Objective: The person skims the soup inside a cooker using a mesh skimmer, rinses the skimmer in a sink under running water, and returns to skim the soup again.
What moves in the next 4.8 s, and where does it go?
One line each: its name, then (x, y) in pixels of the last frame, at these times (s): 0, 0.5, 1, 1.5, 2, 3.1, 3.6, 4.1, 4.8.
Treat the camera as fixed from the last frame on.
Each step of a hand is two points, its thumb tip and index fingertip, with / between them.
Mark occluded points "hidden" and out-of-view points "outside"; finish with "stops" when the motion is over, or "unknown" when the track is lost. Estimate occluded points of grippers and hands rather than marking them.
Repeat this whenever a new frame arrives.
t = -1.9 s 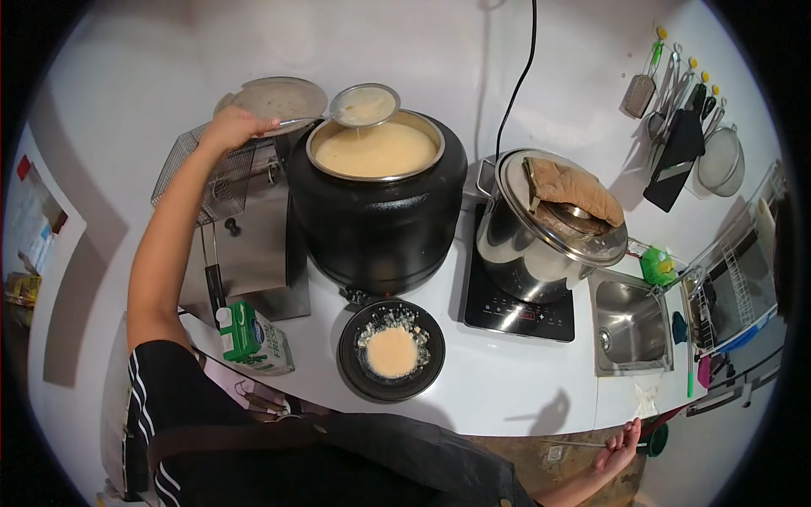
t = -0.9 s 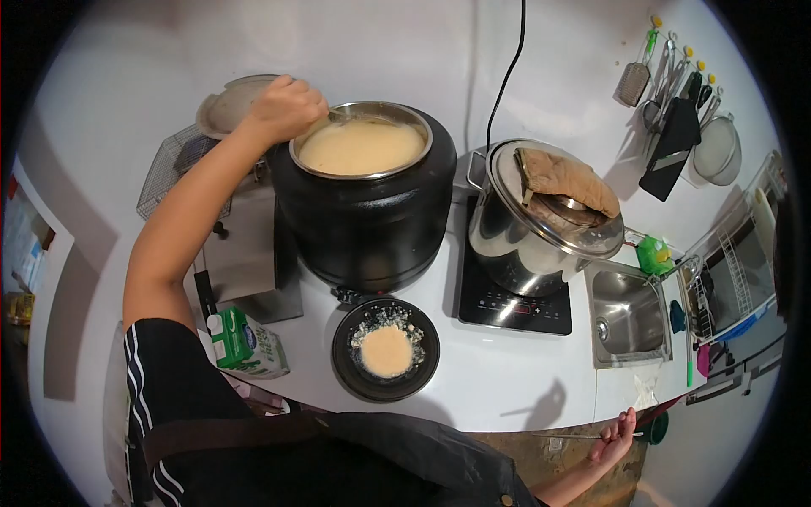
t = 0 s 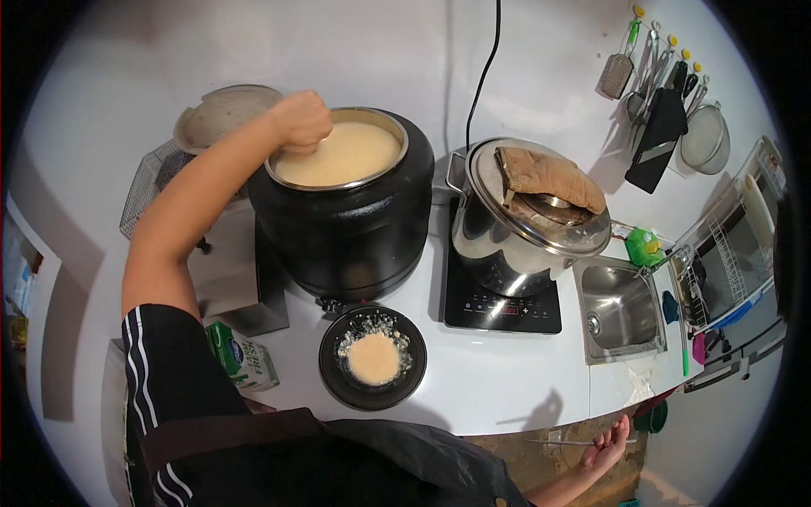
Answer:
metal mesh skimmer: (329, 145) (333, 155) (302, 143) (349, 154) (355, 148) (337, 140) (330, 145) (326, 149) (331, 140)
thin metal chopstick: (582, 442) (581, 442) (580, 438) (583, 430) (582, 435) (618, 262) (362, 130) (352, 127) (375, 119)
left hand: (305, 139)/(303, 133) (331, 137)/(323, 135) (273, 121)/(269, 124) (249, 134)/(247, 137) (251, 136)/(249, 144) (227, 142)/(223, 149) (217, 151)/(216, 155) (216, 150)/(216, 157) (212, 146)/(206, 153)
right hand: (627, 425)/(627, 416) (625, 423)/(625, 415) (623, 419)/(623, 411) (625, 408)/(624, 401) (627, 415)/(625, 405) (685, 287)/(654, 268) (355, 106)/(370, 123) (348, 86)/(362, 120) (367, 77)/(382, 115)

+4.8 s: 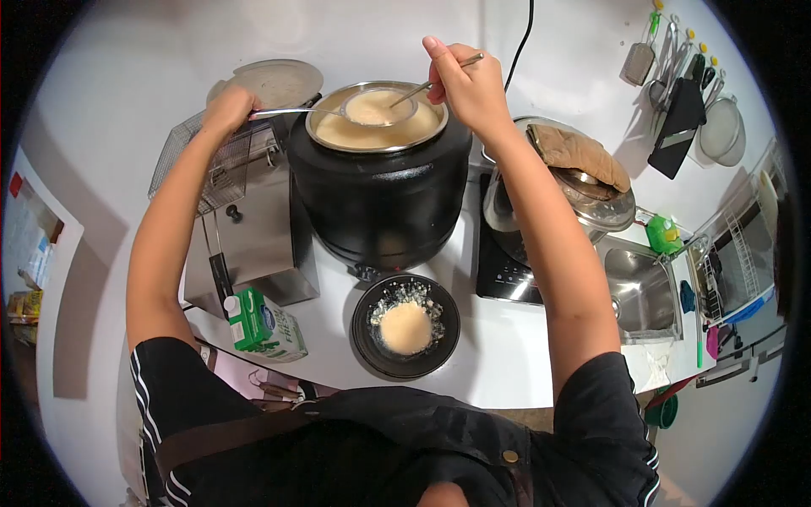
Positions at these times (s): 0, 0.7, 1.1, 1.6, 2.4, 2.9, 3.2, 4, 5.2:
thin metal chopstick: (428, 84) (411, 92) (422, 91) (412, 93) (425, 99) (429, 95) (431, 94) (408, 101) (460, 157)
right hand: (422, 45)/(433, 81) (416, 53)/(419, 91) (423, 54)/(428, 89) (421, 58)/(424, 94) (427, 60)/(430, 98) (430, 58)/(436, 95) (426, 60)/(431, 94) (417, 65)/(417, 103) (473, 154)/(461, 167)

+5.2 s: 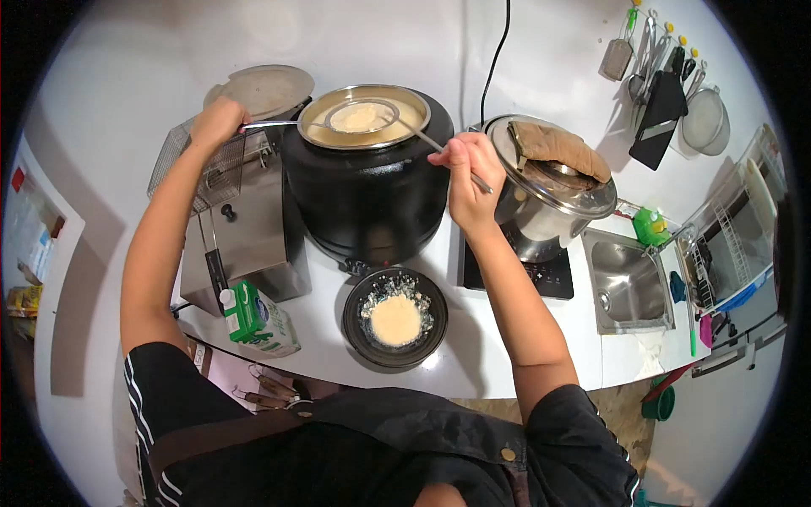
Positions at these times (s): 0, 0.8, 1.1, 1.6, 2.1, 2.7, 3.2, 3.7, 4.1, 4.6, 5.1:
metal mesh skimmer: (355, 118) (355, 115) (467, 82) (684, 275) (641, 278) (648, 276) (649, 287) (625, 303) (632, 293) (644, 294) (642, 291)
thin metal chopstick: (438, 148) (575, 345) (622, 406) (652, 433) (671, 433) (673, 418) stops
left hand: (240, 126)/(235, 130) (292, 151)/(288, 160) (369, 137)/(367, 161) (649, 293)/(645, 293) (613, 286)/(615, 281) (629, 285)/(620, 285) (637, 295)/(619, 295) (615, 306)/(599, 308) (618, 300)/(603, 302) (633, 296)/(617, 297) (630, 298)/(613, 300)
right hand: (449, 145)/(439, 158) (612, 355)/(594, 357) (644, 413)/(632, 418) (663, 445)/(655, 446) (682, 440)/(675, 442) (683, 422)/(676, 426) (686, 419)/(679, 423) stops

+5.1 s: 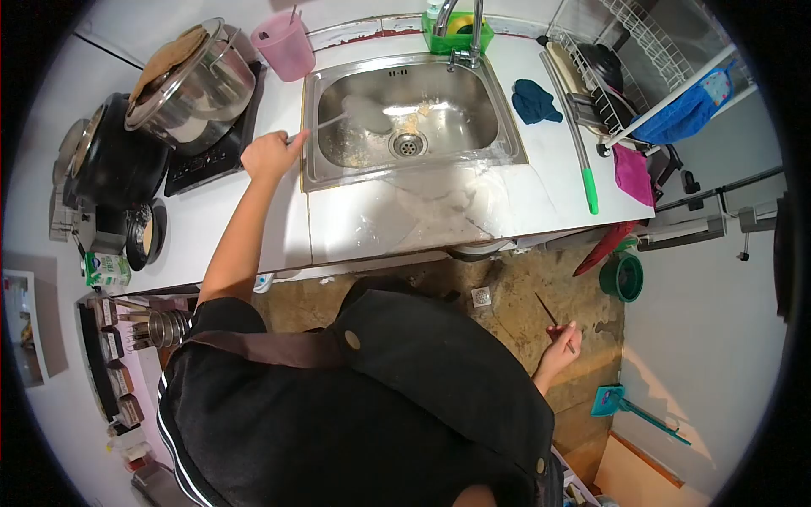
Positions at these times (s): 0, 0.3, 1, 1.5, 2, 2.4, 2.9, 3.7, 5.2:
metal mesh skimmer: (362, 115) (356, 108) (352, 133) (342, 143) (340, 127) (308, 94) (163, 225) (68, 313) (46, 151)
thin metal chopstick: (554, 319) (551, 323) (547, 324) (547, 322) (551, 322) (542, 290) (313, 297) (110, 346) (74, 265)
left hand: (306, 136)/(283, 149) (301, 134)/(276, 154) (307, 159)/(287, 182) (302, 169)/(282, 190) (296, 170)/(283, 190) (292, 194)/(301, 227) (195, 321)/(221, 337) (102, 348)/(113, 336) (72, 258)/(68, 253)
right hand: (574, 324)/(560, 330) (571, 327)/(557, 333) (567, 328)/(552, 334) (567, 325)/(553, 331) (572, 326)/(558, 332) (573, 295)/(561, 302) (352, 324)/(335, 301) (111, 347)/(107, 341) (47, 151)/(43, 150)

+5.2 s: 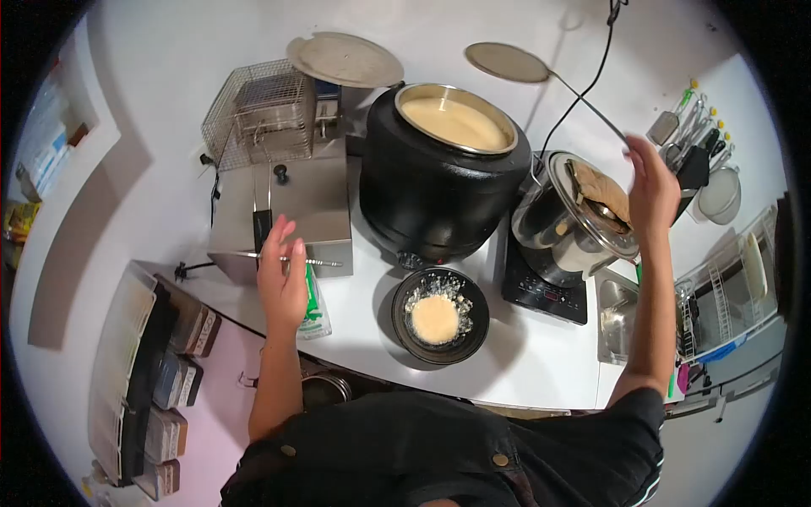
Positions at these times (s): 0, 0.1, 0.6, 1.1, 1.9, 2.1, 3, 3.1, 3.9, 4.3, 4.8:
metal mesh skimmer: (513, 63) (491, 62) (444, 85) (438, 92) (468, 106) (481, 112) (482, 115) (487, 117) (487, 124) (439, 128) (444, 120)
thin metal chopstick: (291, 260) (280, 260) (261, 264) stops
right hand: (638, 160)/(630, 138) (614, 116)/(598, 93) (494, 81)/(481, 73) (454, 77)/(457, 76) (470, 87)/(471, 88) (482, 88)/(485, 92) (499, 87)/(497, 96) (513, 88)/(508, 96) (543, 107)/(538, 107) (548, 110)/(542, 111) (556, 114)/(551, 115)

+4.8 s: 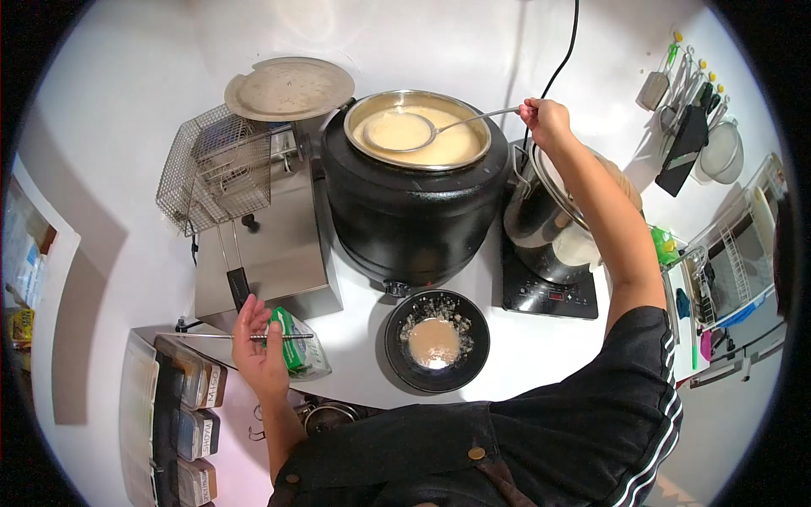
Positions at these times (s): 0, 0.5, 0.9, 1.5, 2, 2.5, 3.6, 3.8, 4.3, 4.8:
thin metal chopstick: (236, 336) (237, 336) (238, 336) (238, 335) (238, 335) (254, 157) (381, 118) (385, 110) (389, 112) (402, 111)
right hand: (531, 99)/(525, 101) (539, 98)/(534, 99) (545, 96)/(538, 97) (546, 97)/(539, 98) (547, 99)/(540, 99) (544, 99)/(537, 97) (540, 94)/(535, 94) (542, 95)/(535, 95) stops

